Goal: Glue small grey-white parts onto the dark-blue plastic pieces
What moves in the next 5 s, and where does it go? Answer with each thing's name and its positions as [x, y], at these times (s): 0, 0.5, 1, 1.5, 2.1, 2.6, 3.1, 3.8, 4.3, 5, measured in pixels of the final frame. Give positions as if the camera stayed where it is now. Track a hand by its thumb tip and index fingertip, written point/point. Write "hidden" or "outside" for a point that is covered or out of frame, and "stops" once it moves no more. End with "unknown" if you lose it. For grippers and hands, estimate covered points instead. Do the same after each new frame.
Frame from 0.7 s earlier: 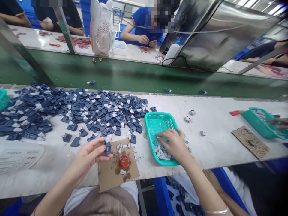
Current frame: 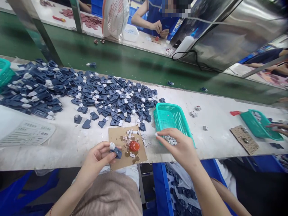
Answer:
dark-blue plastic piece with white tip: [116, 151] [116, 154] [123, 151] [124, 153] [124, 155] [126, 152] [132, 147] [116, 93] [113, 64] [70, 60]
dark-blue plastic piece with white tip: [171, 83] [171, 83] [171, 83] [171, 83] [171, 83] [171, 83] [171, 83] [171, 83] [171, 83] [123, 72]
small grey-white part: [157, 134] [135, 146] [139, 147] [132, 153] [132, 156] hidden hidden hidden hidden hidden
left hand: [117, 151]/[115, 148] [119, 157]/[116, 154] [127, 153]/[123, 149] [129, 155]/[125, 153] [129, 157]/[126, 155] [130, 153]/[126, 151] [139, 149]/[136, 139] [124, 95]/[121, 91] [117, 68]/[115, 65] [124, 75]/[123, 75]
right hand: [159, 135]/[157, 135] [137, 146]/[136, 148] [139, 149]/[139, 148] [133, 155]/[133, 154] [133, 158]/[130, 153] [131, 146]/[123, 157] [141, 144]/[127, 149] [182, 128]/[175, 127] [184, 128]/[174, 127] [180, 129]/[173, 129]

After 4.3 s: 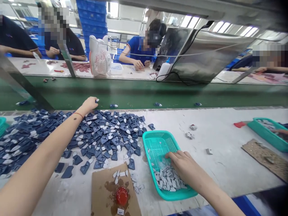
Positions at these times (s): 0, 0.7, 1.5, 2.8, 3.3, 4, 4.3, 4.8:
dark-blue plastic piece with white tip: [96, 101] [55, 107] stops
dark-blue plastic piece with white tip: [113, 106] [107, 105] [124, 122] hidden hidden hidden hidden hidden
dark-blue plastic piece with white tip: [158, 104] [158, 104] [158, 104] [97, 172] [91, 205] [101, 214] outside outside
small grey-white part: hidden hidden hidden [128, 191] [115, 197] outside outside outside
left hand: [100, 103]/[99, 101] [108, 107]/[108, 106] [131, 126]/[129, 126] [101, 169]/[107, 158] [94, 205]/[98, 192] outside/[102, 208] outside outside
right hand: [175, 160]/[166, 158] [171, 160]/[164, 162] [163, 159]/[159, 159] [131, 194]/[129, 195] [117, 199]/[115, 203] outside outside outside

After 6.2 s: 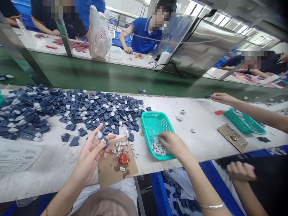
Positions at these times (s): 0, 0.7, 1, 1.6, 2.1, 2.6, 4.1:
dark-blue plastic piece with white tip: [103, 139] [101, 85] [97, 86] [91, 87] stops
dark-blue plastic piece with white tip: [142, 91] [142, 91] [142, 91] [137, 84] [140, 81] [102, 157] [107, 166]
small grey-white part: hidden hidden hidden hidden [159, 131] [128, 155] [115, 166]
left hand: [107, 139]/[100, 125] [109, 86]/[108, 74] [114, 86]/[112, 79] [130, 90]/[131, 89] [127, 97]/[122, 91] [105, 159]/[107, 153] [115, 168]/[114, 162]
right hand: [160, 137]/[157, 136] [160, 132]/[157, 133] [164, 131]/[160, 131] [163, 130]/[159, 129] [161, 130]/[158, 130] [130, 156]/[126, 156] [116, 167]/[114, 164]

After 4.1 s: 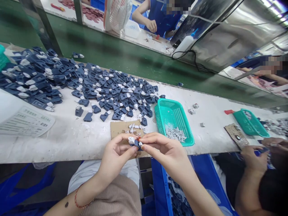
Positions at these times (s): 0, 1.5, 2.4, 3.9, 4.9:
dark-blue plastic piece with white tip: [135, 143] [138, 144] [114, 65] [95, 61] [95, 61]
dark-blue plastic piece with white tip: [180, 84] [180, 84] [180, 84] [162, 65] [126, 141]
left hand: [139, 146]/[136, 141] [148, 146]/[146, 141] [122, 63]/[122, 63] [159, 73]/[158, 67] [127, 144]/[122, 139]
right hand: [143, 145]/[139, 143] [151, 138]/[134, 145] [176, 131]/[170, 129] [175, 121]/[171, 122] [144, 141]/[138, 141]

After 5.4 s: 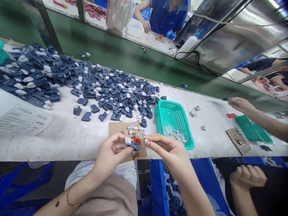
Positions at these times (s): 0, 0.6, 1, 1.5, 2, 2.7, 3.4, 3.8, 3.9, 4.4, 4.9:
dark-blue plastic piece with white tip: [132, 143] [135, 146] [136, 148] [132, 150] [134, 152] [118, 78] [118, 65] stops
dark-blue plastic piece with white tip: [184, 85] [184, 85] [184, 85] [184, 85] [184, 85] [184, 85] [184, 85] [213, 47] [235, 36] [122, 119] [117, 144]
small grey-white part: [146, 141] [141, 149] [141, 152] hidden hidden hidden hidden hidden hidden hidden hidden
small grey-white part: hidden hidden hidden hidden hidden hidden hidden [178, 126] [176, 128] [151, 137] [139, 141]
left hand: [136, 147]/[130, 142] [141, 150]/[132, 146] [139, 153]/[133, 148] [139, 155]/[134, 151] [144, 156]/[148, 153] [135, 78]/[133, 75] [156, 72]/[155, 68] [165, 72]/[162, 73] [165, 70]/[163, 72] [127, 122]/[126, 115] [118, 146]/[118, 141]
right hand: [147, 142]/[145, 140] [143, 150]/[139, 148] [147, 144]/[140, 141] [138, 146]/[129, 142] [148, 143]/[135, 134] [174, 128]/[167, 129] [174, 128]/[171, 130] [181, 128]/[177, 128] [179, 129]/[175, 130] [156, 140]/[153, 138] [142, 143]/[138, 142]

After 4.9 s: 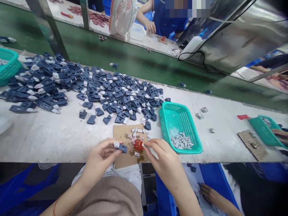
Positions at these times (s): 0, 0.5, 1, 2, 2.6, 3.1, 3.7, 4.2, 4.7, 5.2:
dark-blue plastic piece with white tip: [121, 147] [133, 147] [139, 149] [138, 152] [143, 156] [143, 157] [150, 121] [134, 61] [125, 62] [118, 62]
dark-blue plastic piece with white tip: [182, 85] [182, 85] [182, 85] [182, 85] [182, 85] [182, 85] [182, 85] [182, 85] [182, 85] [156, 67]
small grey-white part: [143, 145] [152, 144] [147, 149] [144, 153] [149, 157] hidden hidden hidden hidden hidden
left hand: [122, 150]/[122, 144] [136, 150]/[132, 145] [144, 152]/[139, 148] [144, 154]/[139, 151] [147, 159]/[142, 152] [146, 158]/[149, 154] [148, 124]/[149, 122] [134, 64]/[131, 64] [137, 70]/[137, 64] [139, 74]/[136, 72]
right hand: [146, 146]/[143, 146] [153, 145]/[151, 143] [148, 151]/[146, 149] [149, 155]/[144, 156] [159, 147]/[146, 143] [150, 147]/[140, 140] [187, 133]/[180, 131] [183, 127]/[179, 129] [181, 125]/[176, 124] [179, 127]/[175, 128]

